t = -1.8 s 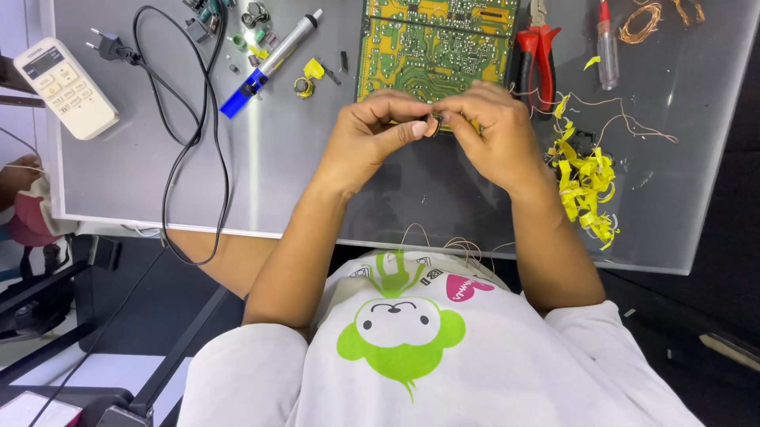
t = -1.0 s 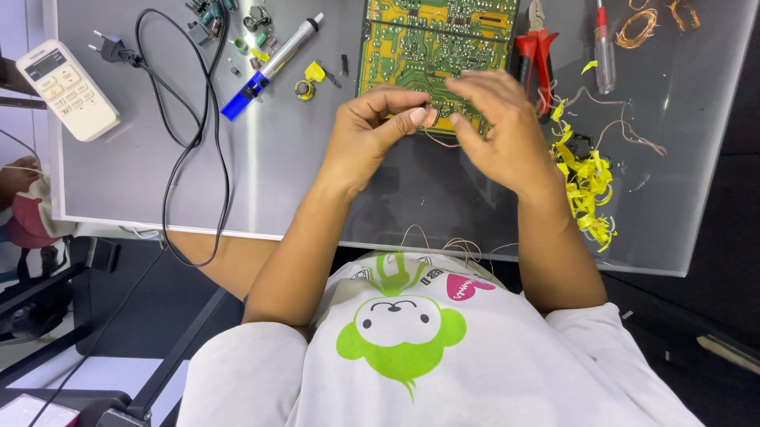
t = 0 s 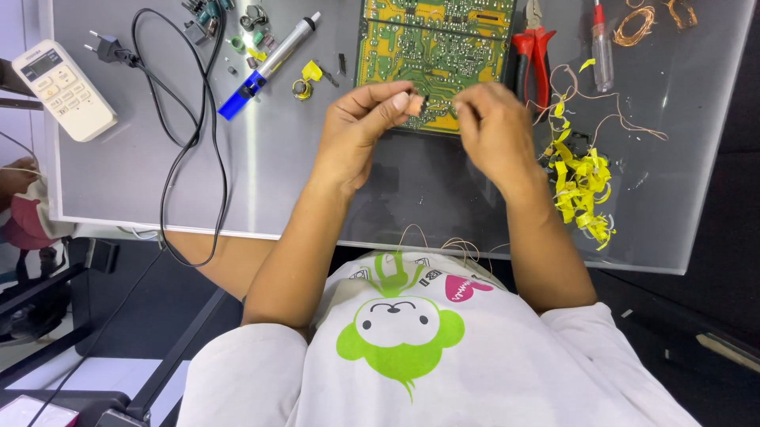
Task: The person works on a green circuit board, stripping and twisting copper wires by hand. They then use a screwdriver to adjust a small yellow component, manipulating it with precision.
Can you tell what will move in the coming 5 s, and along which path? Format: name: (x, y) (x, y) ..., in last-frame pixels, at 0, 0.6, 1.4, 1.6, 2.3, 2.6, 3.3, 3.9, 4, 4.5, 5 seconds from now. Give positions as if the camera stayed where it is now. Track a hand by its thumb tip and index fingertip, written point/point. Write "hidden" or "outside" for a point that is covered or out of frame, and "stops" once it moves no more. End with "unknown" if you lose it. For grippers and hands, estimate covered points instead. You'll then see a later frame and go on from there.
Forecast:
small black bobbin with copper winding: (416, 106) (384, 82) (435, 117) (440, 126) (386, 62) (408, 82) (419, 92) (415, 117) (411, 117) (422, 118) (425, 144)
long thin copper wire strand: (457, 109) (445, 151) (456, 86) (465, 80) (435, 125) (470, 152) (514, 159) (454, 103) (451, 106) (442, 115) (455, 103)
left hand: (405, 101)/(409, 85) (376, 81)/(375, 66) (430, 119)/(429, 103) (434, 128)/(437, 113) (366, 64)/(366, 57) (396, 82)/(393, 64) (423, 98)/(413, 76) (414, 116)/(426, 100) (412, 117)/(423, 99) (431, 128)/(427, 110) (432, 156)/(433, 141)
right hand: (462, 105)/(457, 104) (452, 158)/(451, 157) (463, 83)/(458, 81) (476, 70)/(469, 69) (442, 131)/(441, 132) (444, 115)/(445, 86) (427, 112)/(426, 117) (464, 101)/(468, 105) (462, 106)/(465, 105) (444, 112)/(446, 112) (463, 96)/(471, 99)

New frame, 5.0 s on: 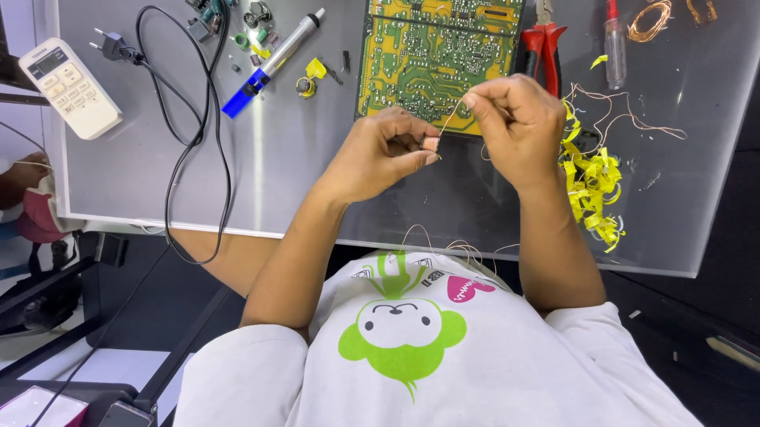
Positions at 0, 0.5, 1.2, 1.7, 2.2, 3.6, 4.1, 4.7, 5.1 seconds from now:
small black bobbin with copper winding: (430, 144) (406, 89) (428, 116) (424, 118) (413, 91) (394, 79) (419, 96) (417, 92) (423, 98)
long thin copper wire strand: (461, 101) (440, 156) (473, 89) (526, 97) (475, 66) (461, 111) (520, 49) (500, 55) (499, 55)
left hand: (437, 156)/(438, 140) (405, 95)/(408, 78) (426, 125)/(432, 108) (423, 120)/(424, 113) (413, 100)/(407, 82) (396, 89)/(388, 76) (416, 108)/(408, 90) (420, 108)/(412, 82) (414, 112)/(420, 87)
right hand: (469, 94)/(477, 97) (448, 168)/(446, 168) (481, 85)/(484, 82) (439, 106)/(433, 101) (431, 144)/(429, 132) (466, 110)/(468, 118) (421, 113)/(427, 76) (438, 114)/(445, 125) (461, 98)/(463, 100)

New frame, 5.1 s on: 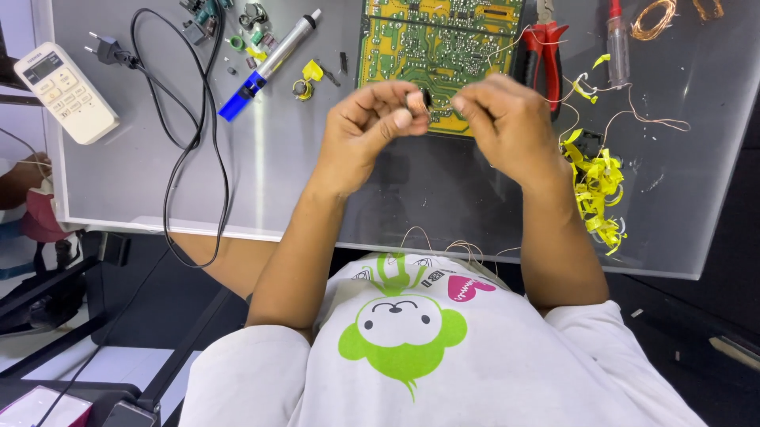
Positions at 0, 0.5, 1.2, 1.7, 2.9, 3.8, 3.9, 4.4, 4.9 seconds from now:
small black bobbin with copper winding: (418, 102) (424, 139) (405, 108) (409, 93) (404, 87) (385, 71) (376, 69) (409, 119) (399, 126)
long thin copper wire strand: (496, 57) (505, 70) (489, 101) (520, 103) (481, 92) (507, 63) (493, 68) (455, 156) (469, 111)
left hand: (409, 117)/(415, 90) (416, 151)/(427, 129) (402, 117)/(407, 99) (408, 108)/(402, 83) (402, 102)/(397, 80) (382, 91)/(374, 66) (378, 84)/(364, 65) (411, 130)/(412, 110) (389, 121)/(395, 105)
right hand: (457, 100)/(460, 103) (528, 46)/(524, 52) (413, 119)/(417, 74) (427, 124)/(427, 126) (465, 94)/(480, 52) (451, 106)/(451, 106) (445, 120)/(445, 120) (490, 73)/(484, 46) (412, 127)/(403, 105)

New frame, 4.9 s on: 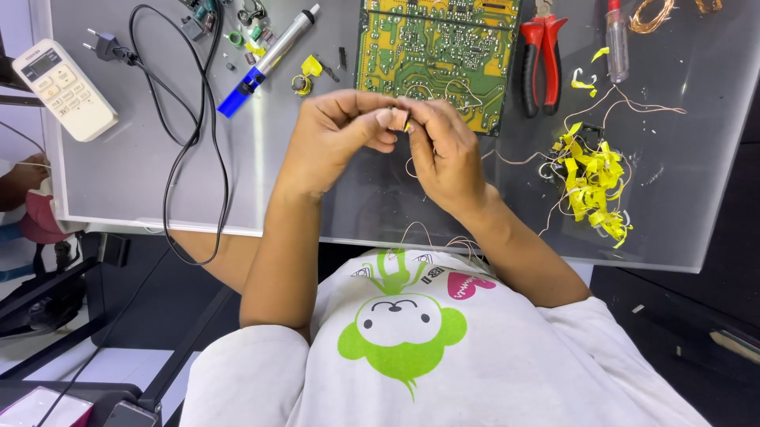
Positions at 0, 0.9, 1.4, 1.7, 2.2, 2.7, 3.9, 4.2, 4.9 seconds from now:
small black bobbin with copper winding: (399, 120) (385, 64) (413, 69) (424, 83) (410, 81) (372, 46) (408, 93) (407, 84) (408, 70)
long thin copper wire strand: (469, 104) (463, 160) (430, 163) (463, 160) (488, 154) (513, 158) (537, 125) (496, 159) (455, 210)
left hand: (389, 115)/(395, 100) (377, 79)/(373, 57) (412, 84)/(404, 61) (421, 96)/(419, 74) (408, 92)/(410, 71) (373, 63)/(364, 42) (403, 100)/(403, 86) (410, 86)/(402, 80) (395, 66)/(405, 59)
right hand: (412, 122)/(403, 99) (455, 118)/(457, 114) (414, 91)/(427, 58) (451, 68)/(452, 73) (461, 70)/(462, 77) (485, 85)/(486, 84) (558, 19)/(552, 26) (501, 42)/(495, 5) (434, 85)/(424, 85)

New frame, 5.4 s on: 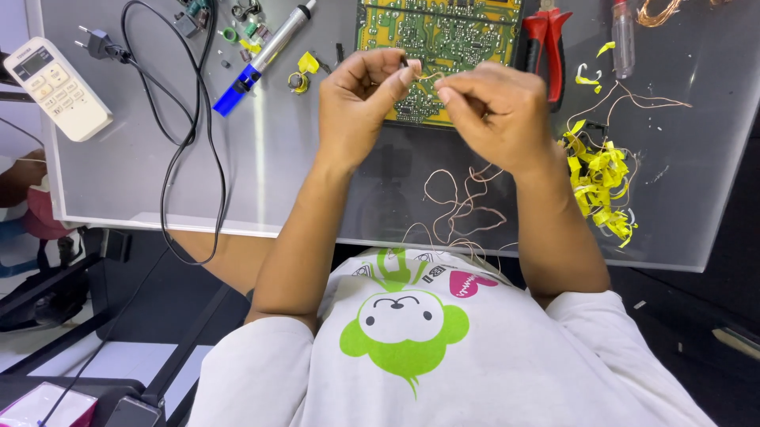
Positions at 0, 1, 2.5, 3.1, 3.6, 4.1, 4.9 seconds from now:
small black bobbin with copper winding: (411, 68) (398, 62) (377, 47) (403, 66) (410, 70) (406, 65) (416, 80)
long thin copper wire strand: (463, 202) (498, 202) (519, 203) (507, 208) (501, 219) (488, 205) (480, 207)
left hand: (410, 75)/(404, 60) (385, 69)/(391, 55) (375, 59)/(368, 44) (399, 76)/(397, 62) (405, 80)/(399, 66) (402, 76)/(398, 61) (411, 89)/(405, 77)
right hand: (445, 88)/(439, 89) (473, 69)/(474, 65) (464, 104)/(452, 107) (459, 72)/(466, 28) (428, 96)/(421, 91) (451, 95)/(449, 99) (443, 77)/(448, 38)

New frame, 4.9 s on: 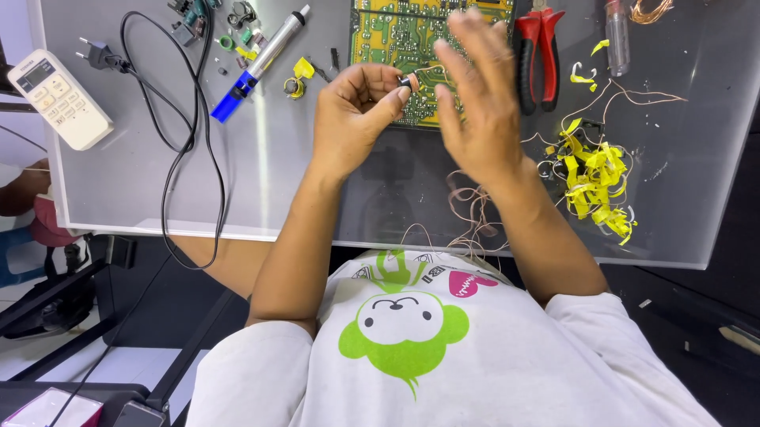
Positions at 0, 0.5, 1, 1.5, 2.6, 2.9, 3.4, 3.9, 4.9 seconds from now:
small black bobbin with copper winding: (408, 83) (394, 72) (410, 100) (380, 60) (409, 87) (412, 87) (402, 87) (421, 119) (405, 99)
long thin copper wire strand: (475, 208) (478, 209) (480, 200) (490, 198) (479, 192) (488, 197) (491, 193) (490, 188) (476, 209)
left hand: (404, 92)/(398, 80) (389, 81)/(385, 71) (413, 105)/(402, 103) (373, 71)/(369, 63) (406, 101)/(400, 80) (406, 102)/(400, 81) (398, 101)/(392, 88) (414, 129)/(415, 116) (407, 110)/(401, 94)
right hand: (436, 79)/(439, 41) (418, 116)/(418, 114) (442, 95)/(443, 96) (452, 109)/(453, 115) (435, 83)/(440, 88) (443, 94)/(437, 97) (450, 84)/(450, 87) (479, 55)/(478, 60) (440, 95)/(432, 64)

